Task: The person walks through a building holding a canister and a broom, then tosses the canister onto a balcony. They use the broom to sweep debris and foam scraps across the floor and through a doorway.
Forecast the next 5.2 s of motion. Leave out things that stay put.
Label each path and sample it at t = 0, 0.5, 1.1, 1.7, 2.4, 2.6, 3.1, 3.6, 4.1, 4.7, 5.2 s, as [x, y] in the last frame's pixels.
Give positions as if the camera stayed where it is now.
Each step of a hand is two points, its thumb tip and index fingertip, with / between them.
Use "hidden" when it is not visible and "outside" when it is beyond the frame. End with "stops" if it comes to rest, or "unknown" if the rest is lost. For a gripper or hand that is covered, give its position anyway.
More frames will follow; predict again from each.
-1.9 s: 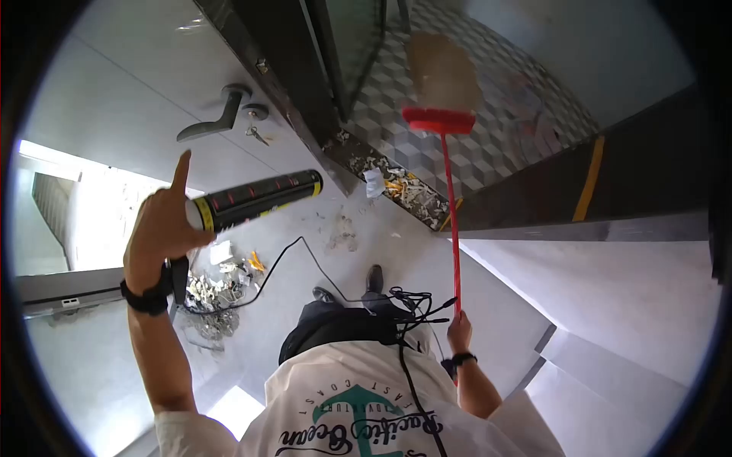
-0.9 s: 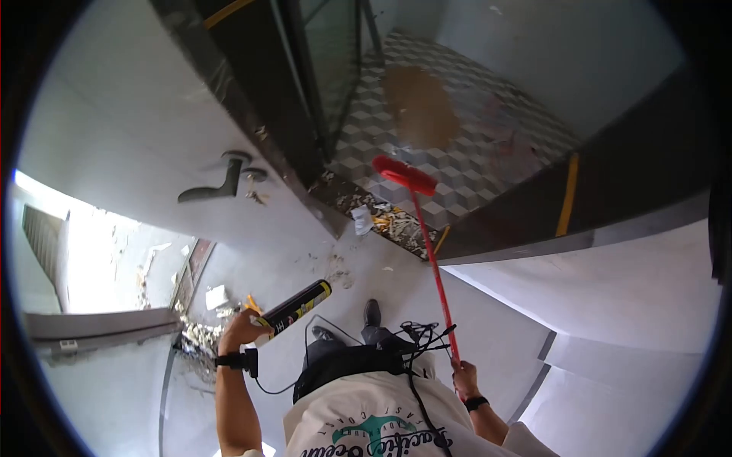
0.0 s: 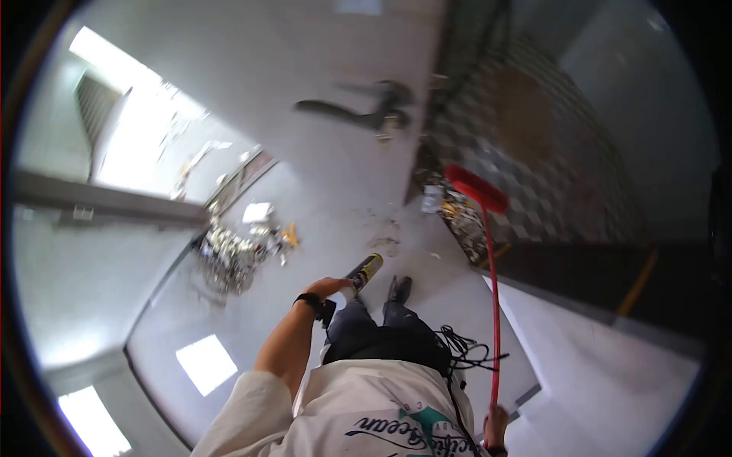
red broom: [493, 280] [389, 289] [277, 290] [202, 224] [209, 161] [194, 143] [151, 106] [135, 89] [113, 93] [110, 95] [98, 98]
black and yellow canister: [361, 275] [303, 323] [260, 356] [230, 330] [150, 231] [141, 211] [120, 163] [111, 164] [105, 168] [94, 146] [93, 147]

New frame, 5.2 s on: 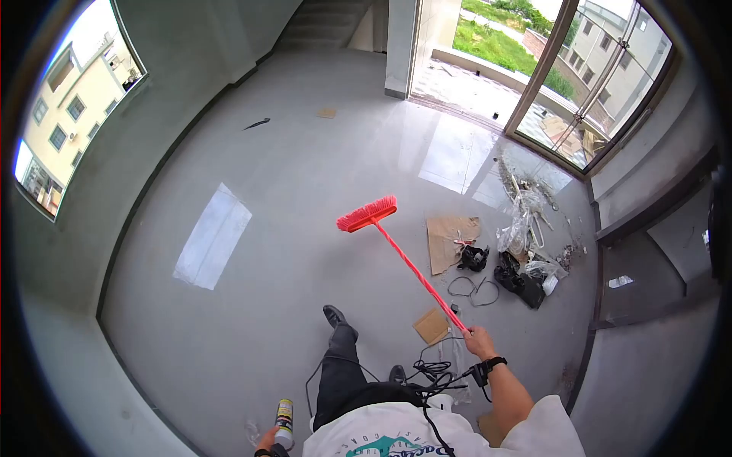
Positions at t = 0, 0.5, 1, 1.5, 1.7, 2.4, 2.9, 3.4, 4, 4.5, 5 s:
red broom: [412, 266] [370, 193] [286, 93] [257, 72] [269, 67] [368, 47] [370, 97] [405, 79] [426, 60] [416, 89] [462, 75]
black and yellow canister: [284, 423] [229, 284] [215, 183] [218, 156] [211, 146] [246, 96] [278, 74] [321, 49] [341, 43] [359, 43] [405, 35]
black plastic strip: [258, 122] [258, 122] [258, 122] [258, 122] [258, 122] [378, 78] [408, 72] [434, 74] [435, 84] [435, 84] [470, 72]
small cardboard scrap: [327, 113] [327, 113] [327, 113] [327, 113] [327, 113] [378, 83] [412, 73] [431, 57] [440, 31] [463, 92] [463, 92]
left hand: [280, 423]/[285, 427] [223, 287]/[228, 296] [207, 185]/[209, 194] [211, 155]/[212, 164] [206, 144]/[206, 152] [240, 95]/[237, 101] [274, 70]/[269, 75] [316, 44]/[312, 48] [337, 39]/[332, 42] [356, 38]/[349, 40] [400, 28]/[394, 31]
right hand: [466, 332]/[469, 334] [421, 265]/[425, 279] [321, 97]/[325, 100] [274, 69]/[278, 71] [290, 60]/[294, 62] [378, 43]/[382, 46] [338, 100]/[337, 107] [390, 83]/[390, 88] [409, 60]/[409, 65] [393, 76]/[390, 81] [449, 80]/[447, 85]

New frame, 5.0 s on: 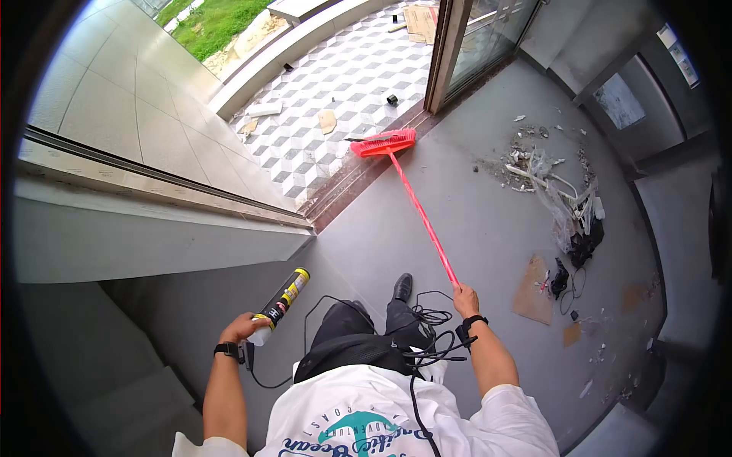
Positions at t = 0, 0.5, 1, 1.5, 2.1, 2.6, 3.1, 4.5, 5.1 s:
red broom: [420, 211] [413, 166] [394, 132] [401, 85] [398, 63] [396, 57] [394, 66] [592, 372] [594, 425]
black and yellow canister: [281, 303] [292, 200] [283, 151] [270, 146] outside hidden hidden hidden hidden
black plastic strip: [368, 138] [377, 107] [368, 94] [373, 77] [379, 59] [375, 56] [359, 57] [621, 314] [603, 406]
left hand: [269, 321]/[263, 324] [281, 213]/[272, 220] [277, 155]/[279, 168] [271, 140]/[271, 152] outside [284, 112]/[284, 119] [326, 62]/[328, 68] [550, 217]/[551, 216] [624, 303]/[621, 301]
right hand: [456, 284]/[457, 290] [465, 251]/[467, 254] [456, 211]/[455, 221] [448, 113]/[454, 121] [433, 77]/[442, 89] [420, 71]/[432, 84] [427, 98]/[431, 112] [549, 436]/[537, 441] [571, 448]/[563, 452]

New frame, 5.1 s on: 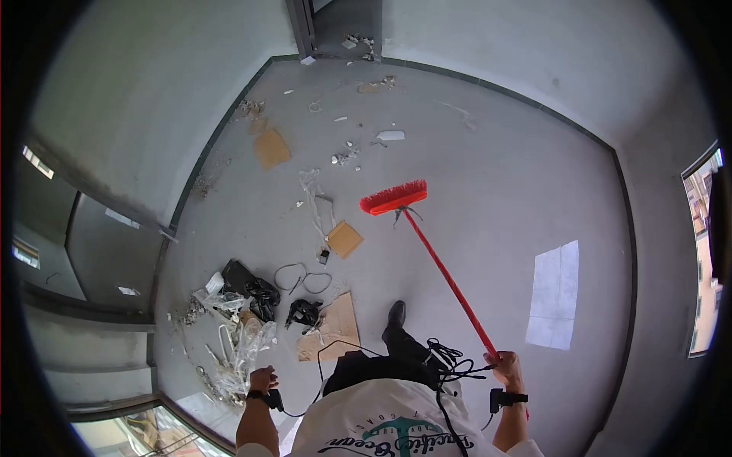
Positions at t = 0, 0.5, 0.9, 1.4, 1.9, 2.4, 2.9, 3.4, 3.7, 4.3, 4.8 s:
red broom: [444, 272] [400, 118] [377, 67] [354, 28] outside outside outside outside outside outside outside
black plastic strip: [406, 214] [346, 88] [337, 62] [343, 110] stops
white foam block: [349, 43] [349, 43] [349, 43] [349, 43] [349, 43] [349, 43] [349, 43] [349, 43] [349, 43] outside [329, 63]
yellow tape scrap: hidden hidden [345, 36] [345, 36] [345, 36] [345, 36] [345, 36] [345, 36] [343, 33] [338, 25] [336, 20]
left hand: [270, 368]/[272, 371] [270, 247]/[273, 254] [319, 81]/[318, 89] [349, 40]/[351, 42] [329, 9]/[330, 9] outside outside [345, 4]/[345, 6] [342, 4]/[341, 5] [333, 7]/[331, 6] outside
right hand: [489, 355]/[496, 363] [471, 147]/[475, 148] [461, 53]/[461, 51] [383, 8]/[382, 7] outside outside outside outside outside outside outside

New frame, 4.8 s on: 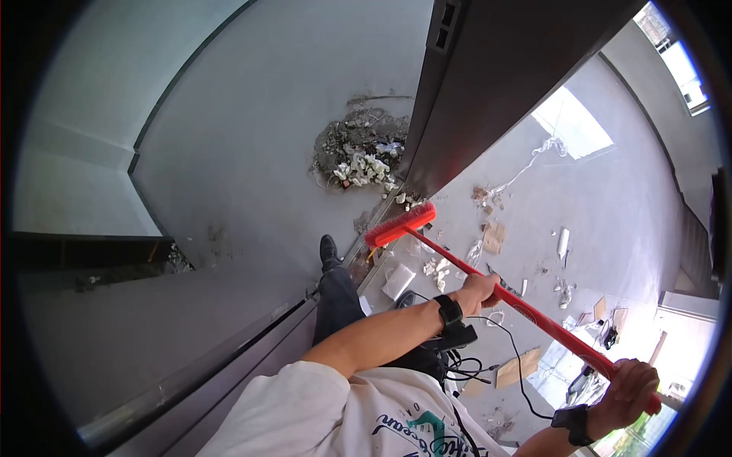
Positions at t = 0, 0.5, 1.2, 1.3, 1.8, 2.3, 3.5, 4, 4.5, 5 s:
red broom: [486, 282] [326, 113] [362, 53] [365, 60] [340, 64] [373, 68] [284, 140] [279, 93] [356, 3] [345, 26]
yellow tape scrap: [372, 254] [319, 173] [337, 171] [339, 171] [348, 170] stops
pile of dirt and foam scraps: [361, 153] [291, 61] [340, 67] [340, 67] [328, 33] [350, 45] [305, 64] [295, 47] [341, 2] [350, 5]
left hand: [497, 277]/[497, 285] [377, 150]/[373, 160] [381, 69]/[379, 73] [380, 78]/[380, 80] [361, 106]/[360, 107] [387, 85]/[388, 87] [308, 179]/[309, 177] [301, 124]/[300, 125] [366, 16]/[367, 20] [354, 62]/[355, 65]
right hand: [655, 373]/[632, 391] outside/[356, 84] [335, 54]/[334, 62] [338, 65]/[335, 70] [269, 26]/[260, 47] [343, 66]/[338, 68] [150, 165]/[147, 180] [161, 158]/[161, 168] outside outside

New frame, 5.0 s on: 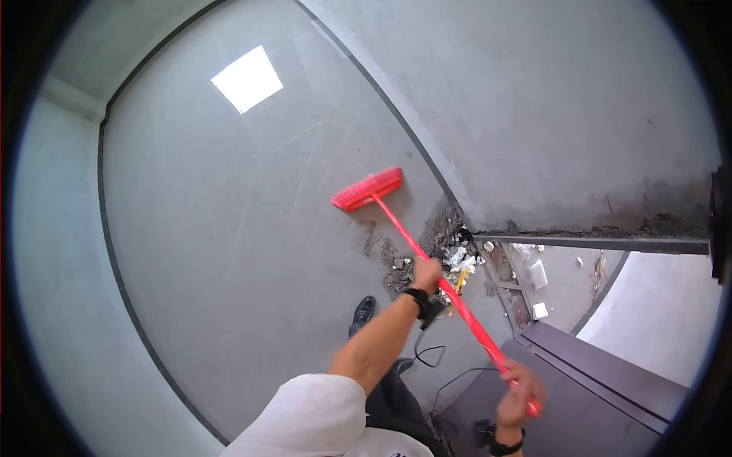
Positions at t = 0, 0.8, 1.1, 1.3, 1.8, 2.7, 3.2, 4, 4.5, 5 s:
red broom: [435, 272] [339, 283] [427, 331] [448, 342] [215, 251] [187, 133] [254, 167] [154, 186] [157, 185] [218, 172]
pile of dirt and foam scraps: [440, 260] [404, 280] [403, 282] [431, 270] stops
left hand: [433, 263]/[429, 260] [347, 278]/[349, 279] [453, 336]/[443, 335] [474, 340]/[463, 343] [238, 237]/[243, 240] [221, 136]/[221, 144] [292, 207]/[292, 199] [177, 189]/[179, 194] [180, 187]/[182, 194] [267, 178]/[268, 193]
right hand: [525, 383]/[515, 382] [427, 362]/[417, 358] [552, 449]/[537, 447] [600, 452]/[587, 447] [270, 291]/[268, 295] [172, 96]/[177, 106] [218, 193]/[223, 196] [163, 183]/[162, 182] [148, 179]/[151, 179] [122, 182]/[136, 193]

